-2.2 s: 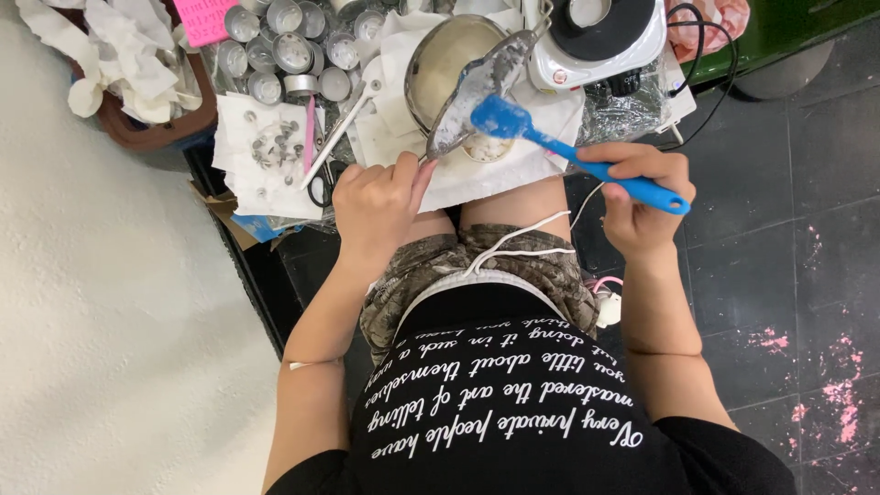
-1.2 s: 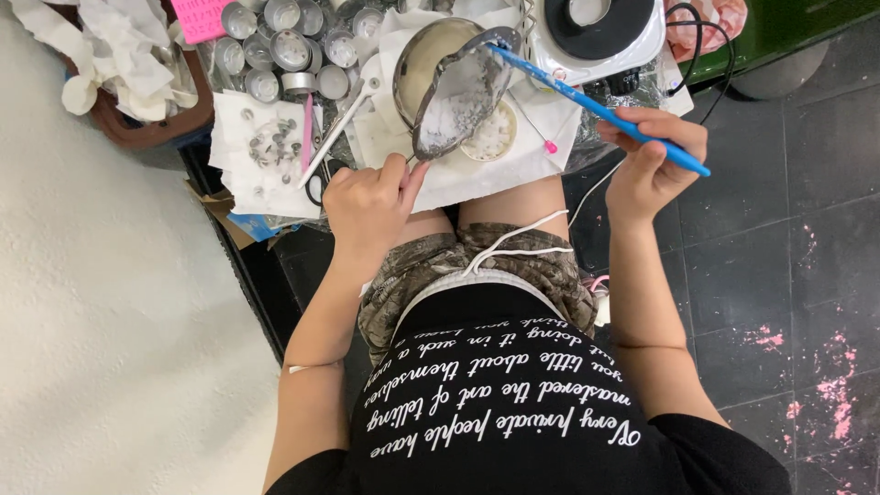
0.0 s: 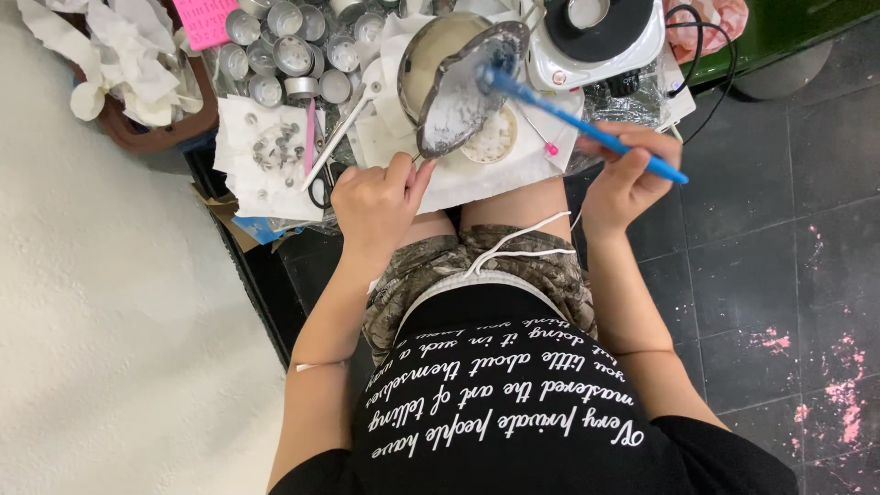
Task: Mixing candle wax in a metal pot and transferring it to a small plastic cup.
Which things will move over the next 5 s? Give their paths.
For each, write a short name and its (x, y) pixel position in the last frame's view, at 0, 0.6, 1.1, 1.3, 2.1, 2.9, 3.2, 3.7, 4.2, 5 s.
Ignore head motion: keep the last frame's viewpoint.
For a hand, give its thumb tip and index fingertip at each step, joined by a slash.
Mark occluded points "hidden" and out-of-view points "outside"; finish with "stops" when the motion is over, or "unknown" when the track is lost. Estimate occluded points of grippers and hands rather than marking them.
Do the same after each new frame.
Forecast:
metal melting pot with wire handle: (461, 81) (469, 80) (466, 78) (469, 77) (470, 74) (469, 78) (471, 79) (470, 74) (412, 79) (399, 90)
blue silicone spatula: (583, 127) (543, 157) (570, 152) (537, 170) (558, 159) (572, 150) (565, 145) (574, 168) (574, 184) (574, 166)
left hand: (433, 160)/(404, 182) (434, 159)/(405, 175) (433, 158)/(403, 175) (433, 158)/(404, 174) (436, 154)/(406, 170) (432, 159)/(403, 175) (434, 159)/(403, 179) (434, 157)/(406, 177) (401, 159)/(376, 185) (395, 168)/(371, 191)
right hand: (635, 155)/(625, 139) (557, 183)/(571, 168) (589, 181)/(600, 162) (573, 203)/(578, 184) (591, 194)/(592, 189) (609, 172)/(615, 151) (602, 177)/(610, 155) (592, 203)/(603, 179) (590, 212)/(599, 193) (585, 186)/(592, 174)

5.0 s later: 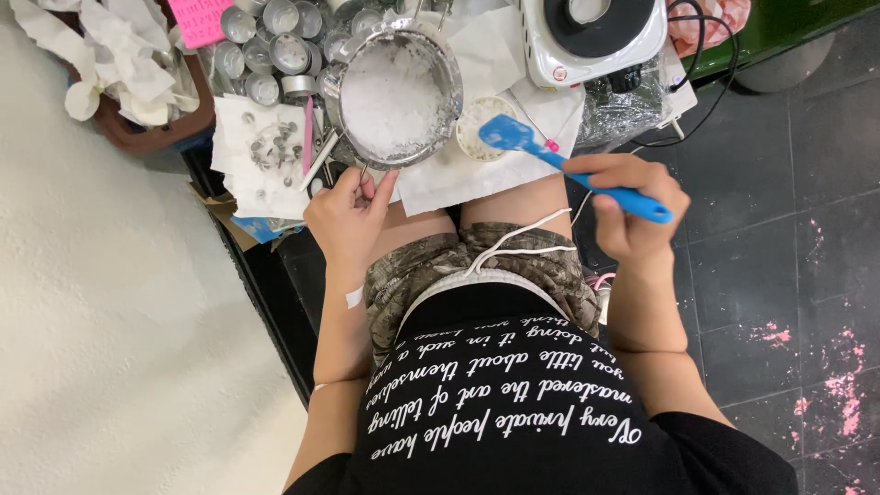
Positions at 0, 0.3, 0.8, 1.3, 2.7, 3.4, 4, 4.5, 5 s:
metal melting pot with wire handle: (396, 94) (395, 96) (396, 91) (390, 80) (451, 93) (437, 106) (433, 106) (417, 97) (425, 100)
blue silicone spatula: (572, 169) (573, 176) (561, 171) (571, 126) (510, 140) (519, 122) (557, 133) (495, 171) (494, 87)
left hand: (393, 172)/(369, 195) (393, 172)/(366, 198) (393, 170)/(367, 193) (398, 164)/(386, 175) (436, 198)/(413, 209) (424, 205)/(401, 222) (445, 207)/(424, 232) (453, 203)/(428, 228) (455, 210)/(431, 235)
right hand: (583, 189)/(590, 177) (588, 190)/(595, 181) (592, 174)/(592, 173) (579, 94)/(589, 103) (521, 172)/(539, 169) (521, 157)/(540, 141) (592, 109)/(575, 120) (512, 164)/(507, 157) (525, 39)/(513, 64)

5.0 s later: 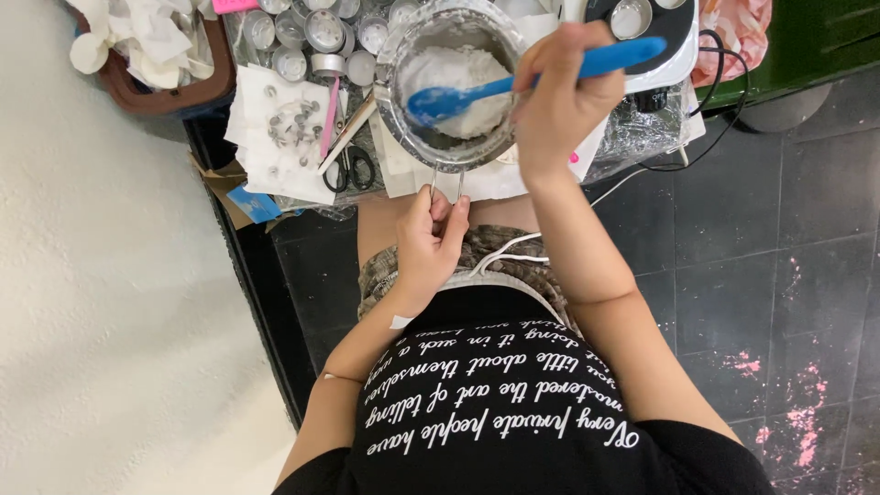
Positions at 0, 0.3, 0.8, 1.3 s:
metal melting pot with wire handle: (451, 87) (448, 92) (462, 107) (480, 123)
blue silicone spatula: (529, 80) (591, 63) (536, 137) (524, 146)
left hand: (466, 201)/(439, 223) (457, 205)/(429, 225) (460, 219)/(432, 235) (455, 229)/(424, 241)
right hand: (570, 36)/(550, 60) (666, 23)/(622, 47) (558, 133)/(540, 131) (547, 170)/(526, 153)

